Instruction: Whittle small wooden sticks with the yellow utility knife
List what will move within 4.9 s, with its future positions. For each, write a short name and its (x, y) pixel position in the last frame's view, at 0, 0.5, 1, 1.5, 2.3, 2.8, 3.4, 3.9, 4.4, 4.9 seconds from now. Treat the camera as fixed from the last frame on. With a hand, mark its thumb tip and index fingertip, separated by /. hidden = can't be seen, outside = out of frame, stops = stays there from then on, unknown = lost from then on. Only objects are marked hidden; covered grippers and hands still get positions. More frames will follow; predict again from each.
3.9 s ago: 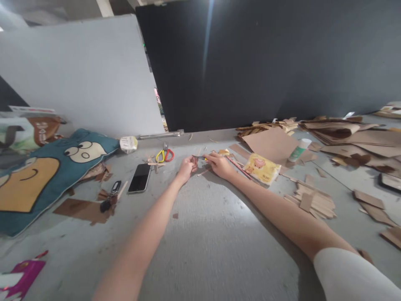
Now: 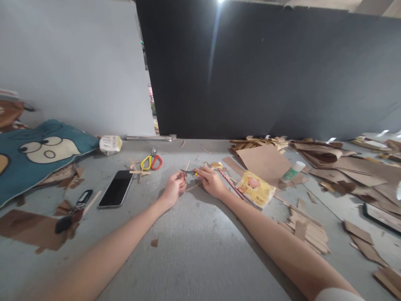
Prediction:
left hand: (187, 178)/(184, 180) (187, 180)/(182, 180) (183, 185)/(181, 181) (182, 186)/(181, 183) (182, 184)/(179, 182) (184, 187)/(181, 185) (184, 187)/(180, 185) (189, 181)/(182, 186) (185, 188)/(182, 187) (183, 189)/(181, 188)

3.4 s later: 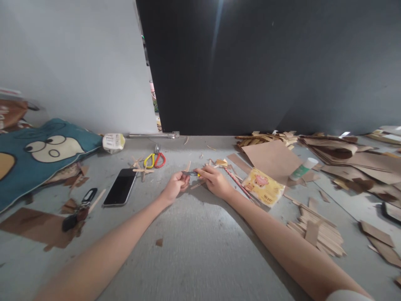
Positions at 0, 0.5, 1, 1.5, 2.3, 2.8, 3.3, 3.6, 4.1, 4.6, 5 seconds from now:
left hand: (188, 185)/(184, 183) (193, 178)/(186, 183) (189, 185)/(186, 185) (187, 187)/(185, 186) (188, 188)/(186, 186) (188, 186)/(185, 184) (187, 184)/(186, 181) (189, 178)/(183, 179) (190, 170)/(186, 178) (190, 176)/(185, 178) (190, 176)/(185, 179)

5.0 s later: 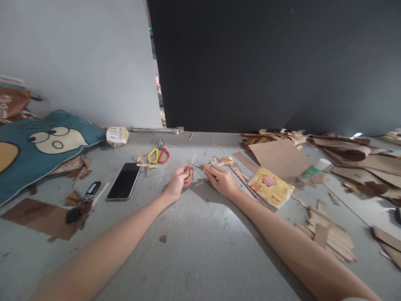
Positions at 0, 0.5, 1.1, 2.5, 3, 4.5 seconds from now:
small wooden stick: (192, 161) (192, 162) (193, 162) (191, 160) (205, 167) (198, 163)
left hand: (194, 173)/(189, 175) (196, 175)/(190, 175) (196, 174)/(188, 176) (192, 163)/(191, 172) (205, 180)/(202, 184) (199, 170)/(193, 176)
right hand: (206, 172)/(198, 167) (206, 173)/(199, 170) (204, 170)/(201, 175) (207, 171)/(200, 169) (200, 172)/(204, 176) (205, 174)/(200, 173)

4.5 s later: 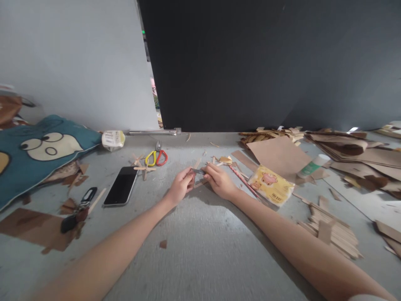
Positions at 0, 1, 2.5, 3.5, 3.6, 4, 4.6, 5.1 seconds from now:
small wooden stick: (197, 165) (186, 168) (196, 170) (197, 168) (197, 168) (199, 167) (200, 169) (199, 170)
left hand: (197, 172)/(192, 178) (189, 174)/(176, 182) (197, 183)/(193, 180) (200, 184)/(196, 183) (201, 185)/(197, 183) (202, 177)/(197, 184) (196, 189)/(193, 186) (193, 192)/(193, 189)

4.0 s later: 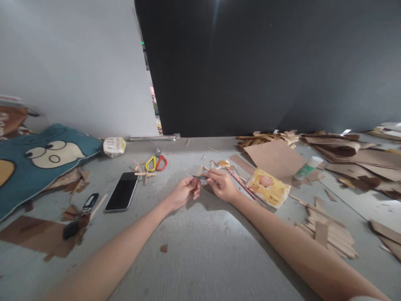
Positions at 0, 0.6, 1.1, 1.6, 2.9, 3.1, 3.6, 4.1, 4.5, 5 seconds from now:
left hand: (202, 181)/(197, 188) (196, 193)/(193, 190) (193, 196)/(193, 193) (195, 196)/(192, 193) (200, 196)/(195, 195) (199, 195)/(194, 195) (194, 196)/(191, 194) (195, 196)/(194, 194) (193, 195)/(191, 192) (193, 194)/(190, 190)

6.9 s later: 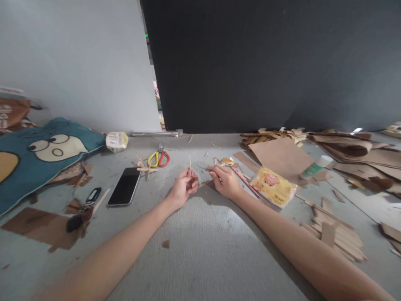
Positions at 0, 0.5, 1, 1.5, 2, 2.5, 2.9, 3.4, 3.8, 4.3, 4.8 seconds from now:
yellow utility knife: (212, 171) (211, 171) (211, 171) (215, 167) (204, 169) (201, 177) (200, 178) stops
left hand: (197, 176)/(190, 176) (194, 169)/(188, 179) (192, 168)/(186, 180) (193, 164)/(194, 169) (184, 168)/(186, 172) (184, 170)/(185, 172) (187, 170)/(186, 172) stops
right hand: (211, 173)/(204, 172) (211, 172)/(205, 172) (210, 172)/(205, 172) (211, 171)/(211, 159) (207, 175)/(201, 162) (204, 183)/(198, 170) (203, 185)/(197, 173) stops

